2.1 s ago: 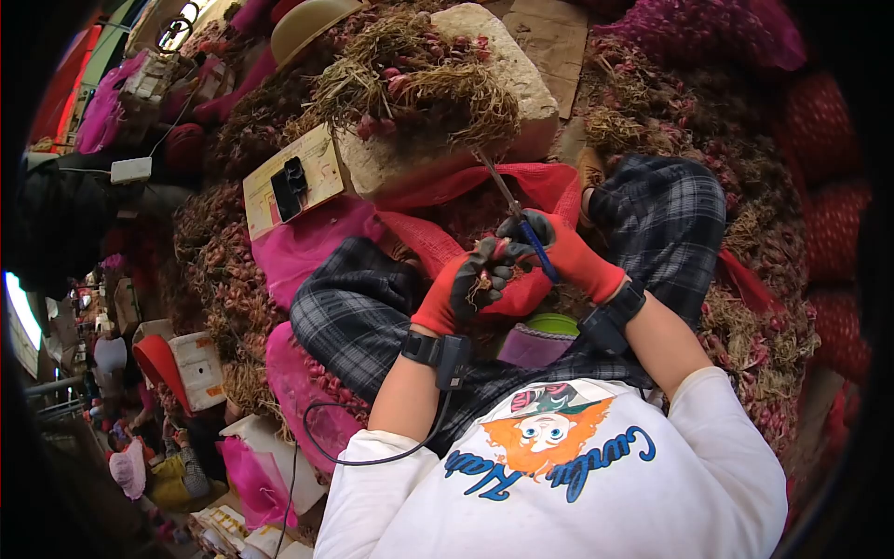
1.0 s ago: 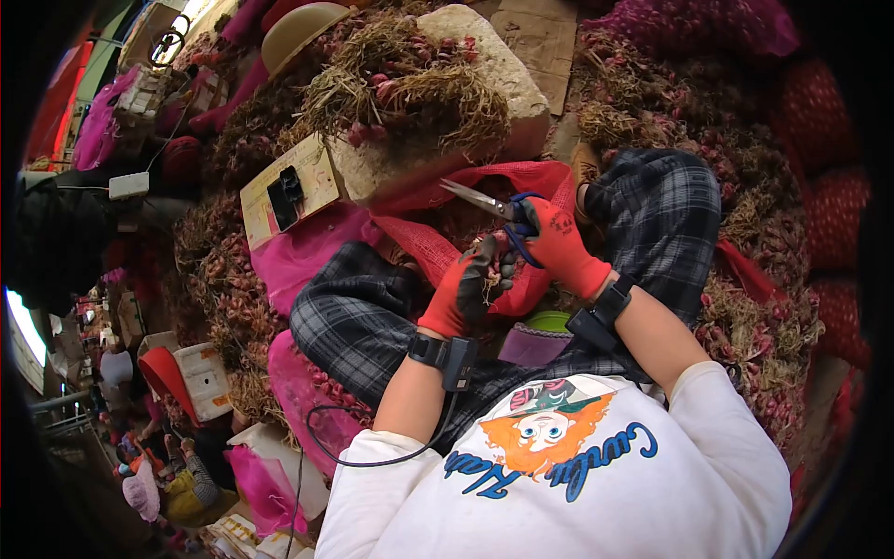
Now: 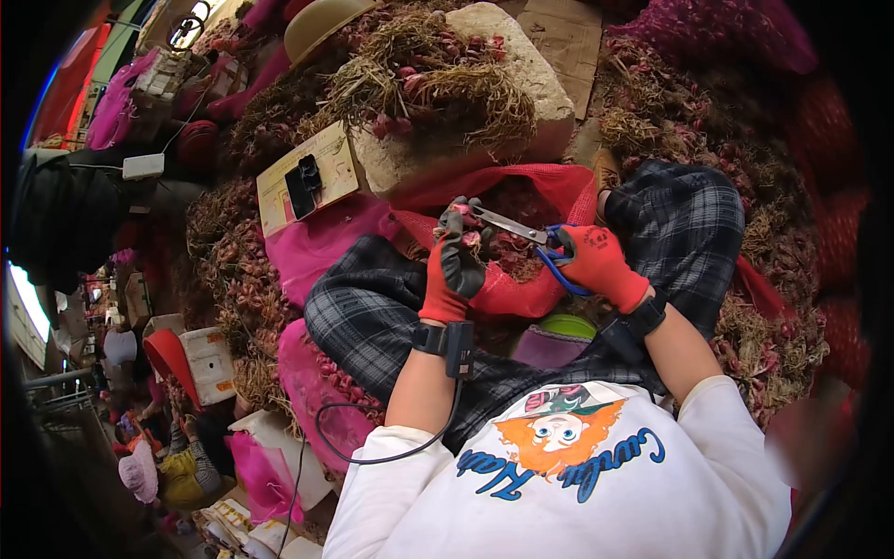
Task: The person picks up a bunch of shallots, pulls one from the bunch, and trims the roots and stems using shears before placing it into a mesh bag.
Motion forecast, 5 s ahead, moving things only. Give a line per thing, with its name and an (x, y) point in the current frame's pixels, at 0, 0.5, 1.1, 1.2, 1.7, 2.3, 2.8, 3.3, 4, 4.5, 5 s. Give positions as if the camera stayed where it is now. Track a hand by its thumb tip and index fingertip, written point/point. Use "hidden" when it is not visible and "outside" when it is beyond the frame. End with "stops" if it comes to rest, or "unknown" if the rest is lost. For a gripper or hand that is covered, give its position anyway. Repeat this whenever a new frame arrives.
blue-handled shears: (538, 238) (538, 244) (519, 224) (529, 215) (540, 208) (545, 195) (533, 234) (540, 236) stops
small shallot cluster: (468, 224) (473, 229) (509, 253) (516, 249) (521, 242) (517, 238) (473, 230) (470, 233) (481, 215) stops
left hand: (454, 217)/(461, 203) (479, 228)/(476, 206) (526, 266)/(529, 246) (528, 264)/(529, 243) (528, 252)/(531, 253) (514, 248)/(519, 241) (492, 234)/(485, 219) (485, 239)/(483, 222) (470, 223)/(473, 213) (470, 221)/(481, 211) (470, 228)/(484, 212)
right hand: (542, 252)/(556, 242) (550, 255)/(559, 252) (534, 246)/(529, 221) (534, 242)/(531, 217) (536, 232)/(535, 213) (538, 229)/(544, 204) (533, 266)/(540, 238) (545, 258)/(553, 243) (545, 258)/(556, 231) (541, 253)/(551, 231) (542, 252)/(555, 240)

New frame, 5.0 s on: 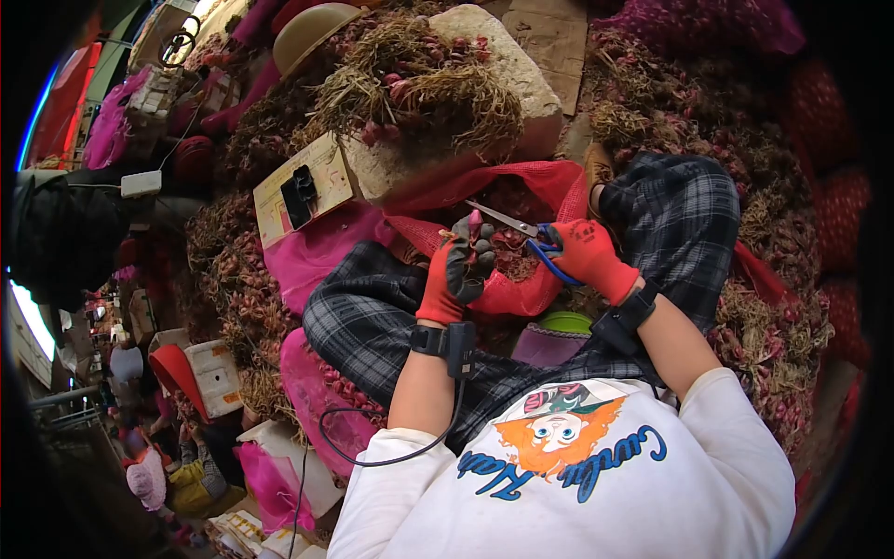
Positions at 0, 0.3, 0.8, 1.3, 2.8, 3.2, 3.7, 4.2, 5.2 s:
blue-handled shears: (532, 232) (528, 204) (527, 222) (533, 230) (528, 213) (531, 205) (539, 203) (538, 203) (522, 239)
small shallot cluster: (475, 221) (494, 228) (485, 223) (477, 224) (519, 233) (512, 229) (518, 230) (519, 231) (451, 209)
left hand: (461, 229)/(474, 214) (483, 229)/(498, 220) (477, 229)/(487, 222) (472, 226)/(479, 216) (514, 246)/(521, 226) (508, 243)/(517, 225) (511, 253)/(514, 226) (512, 241)/(524, 229) (446, 216)/(454, 206)
right hand: (534, 250)/(547, 237) (526, 233)/(530, 222) (526, 247)/(537, 228) (538, 251)/(548, 234) (531, 247)/(524, 238) (530, 240)/(524, 229) (532, 233)/(530, 233) (533, 237)/(530, 230) (536, 262)/(539, 244)

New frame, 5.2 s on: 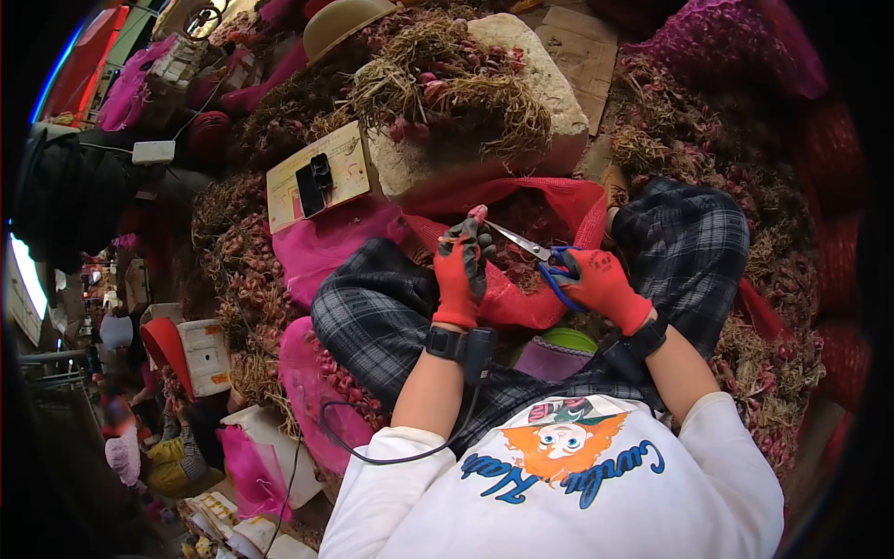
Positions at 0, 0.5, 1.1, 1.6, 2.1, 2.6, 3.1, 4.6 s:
blue-handled shears: (542, 253) (558, 227) (563, 209) (543, 248) (545, 244) (540, 245) (540, 250) (554, 222)
small shallot cluster: (476, 215) (501, 224) (528, 255) (478, 215) (486, 216) (490, 217) (486, 217) (531, 258)
left hand: (471, 221)/(479, 212) (489, 237)/(490, 232) (523, 254)/(529, 251) (470, 227)/(470, 223) (479, 233)/(477, 224) (491, 237)/(486, 231) (476, 226)/(478, 223) (527, 267)/(533, 256)
right hand: (554, 277)/(558, 259) (562, 256)/(566, 235) (559, 233)/(562, 217) (546, 272)/(553, 255) (550, 270)/(557, 259) (550, 272)/(552, 260) (548, 278)/(555, 265) (551, 254)/(548, 239)

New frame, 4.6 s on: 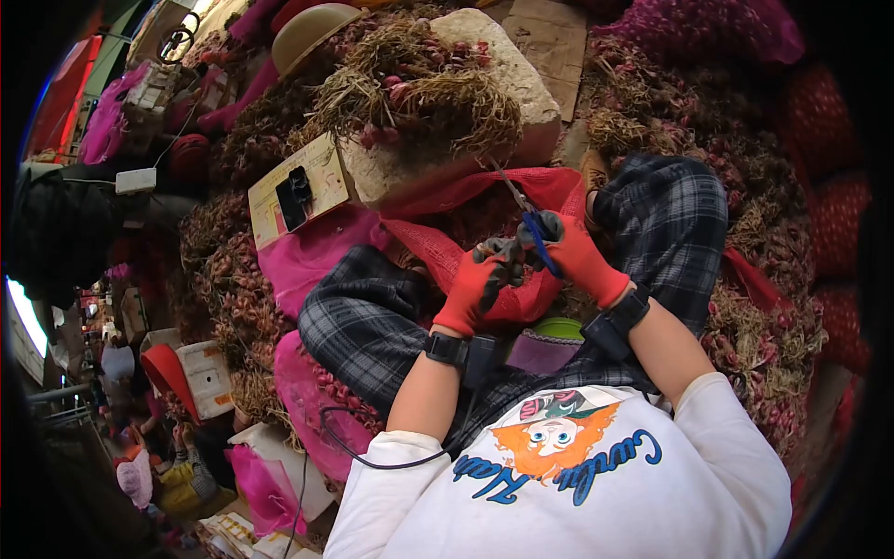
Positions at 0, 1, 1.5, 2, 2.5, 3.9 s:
blue-handled shears: (528, 212) (548, 198) (522, 222) (518, 232) (540, 211) (537, 212)
small shallot cluster: (508, 252) (504, 244) (325, 344) (378, 337) (504, 236) (502, 248)
left hand: (505, 260)/(511, 249) (500, 259)/(506, 251) (327, 348)/(340, 344) (346, 324)/(369, 295) (498, 244)/(507, 236) (496, 261)/(502, 249)
right hand: (527, 245)/(524, 230) (535, 225)/(537, 210) (520, 252)/(517, 238) (515, 270)/(501, 249) (521, 255)/(517, 234) (525, 254)/(516, 241)

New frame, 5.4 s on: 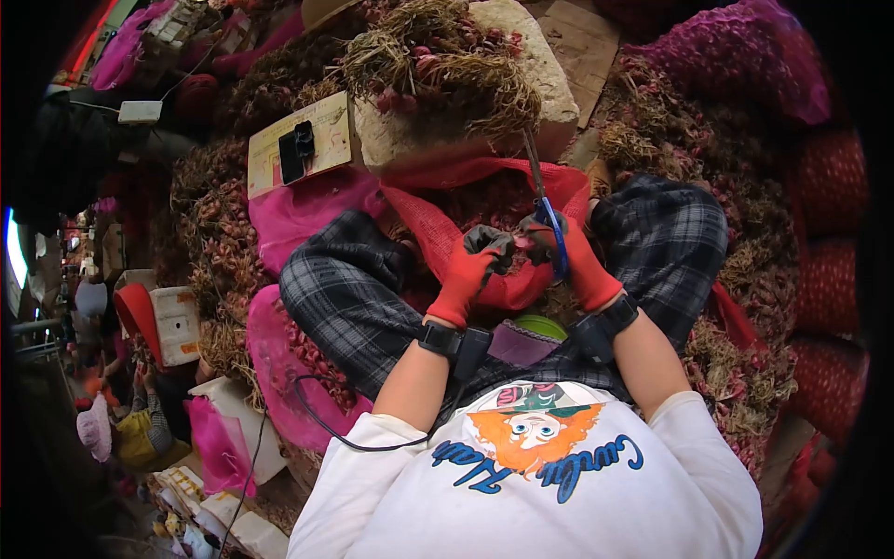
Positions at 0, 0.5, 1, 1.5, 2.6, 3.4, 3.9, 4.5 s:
blue-handled shears: (543, 203) (535, 209) (559, 192) (546, 204) (560, 191) (579, 184) (568, 183) (556, 191)
small shallot cluster: (518, 242) (497, 239) (500, 235) (507, 242) (516, 238) hidden hidden hidden
left hand: (494, 250)/(495, 238) (488, 234)/(493, 228) (501, 242)/(503, 224) (515, 260)/(514, 235) (509, 253)/(507, 221) (498, 218)/(485, 209) (473, 212)/(476, 202) (281, 350)/(271, 335)
right hand: (536, 232)/(530, 222) (527, 242)/(518, 235) (538, 229)/(533, 214) (526, 238)/(525, 220) (538, 227)/(532, 209) (561, 208)/(559, 201) (553, 208)/(548, 203) (547, 216)/(539, 214)

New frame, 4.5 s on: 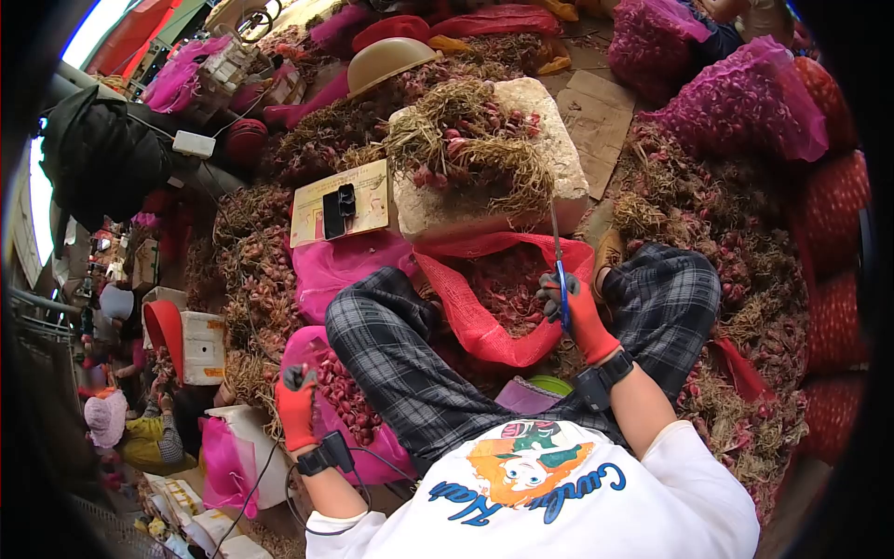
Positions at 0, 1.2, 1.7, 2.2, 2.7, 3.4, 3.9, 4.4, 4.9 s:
blue-handled shears: (559, 263) (554, 188) (525, 201) (529, 180) (512, 196) (520, 229) (539, 250) stops
bunch of shallots with dry stems: (468, 144) (475, 122) (463, 135) (463, 133) (464, 138) (469, 147) stops
single shallot with stem: hidden hidden hidden (466, 181) (465, 190) (482, 226) (513, 293) (516, 297) (505, 290)
left hand: (314, 382)/(306, 367) (484, 137)/(489, 140) (470, 180)/(468, 180) (466, 170)/(470, 174) (471, 183)/(473, 194) (466, 219)/(484, 225) (507, 294)/(520, 292) (511, 311)/(518, 295) (508, 293)/(517, 287)
right hand: (549, 285)/(544, 282) (550, 197)/(559, 205) (531, 205)/(539, 229) (531, 188)/(541, 202) (515, 199)/(516, 220) (528, 242)/(534, 246) (526, 286)/(522, 275) (527, 285)/(528, 270) (530, 279)/(532, 268)

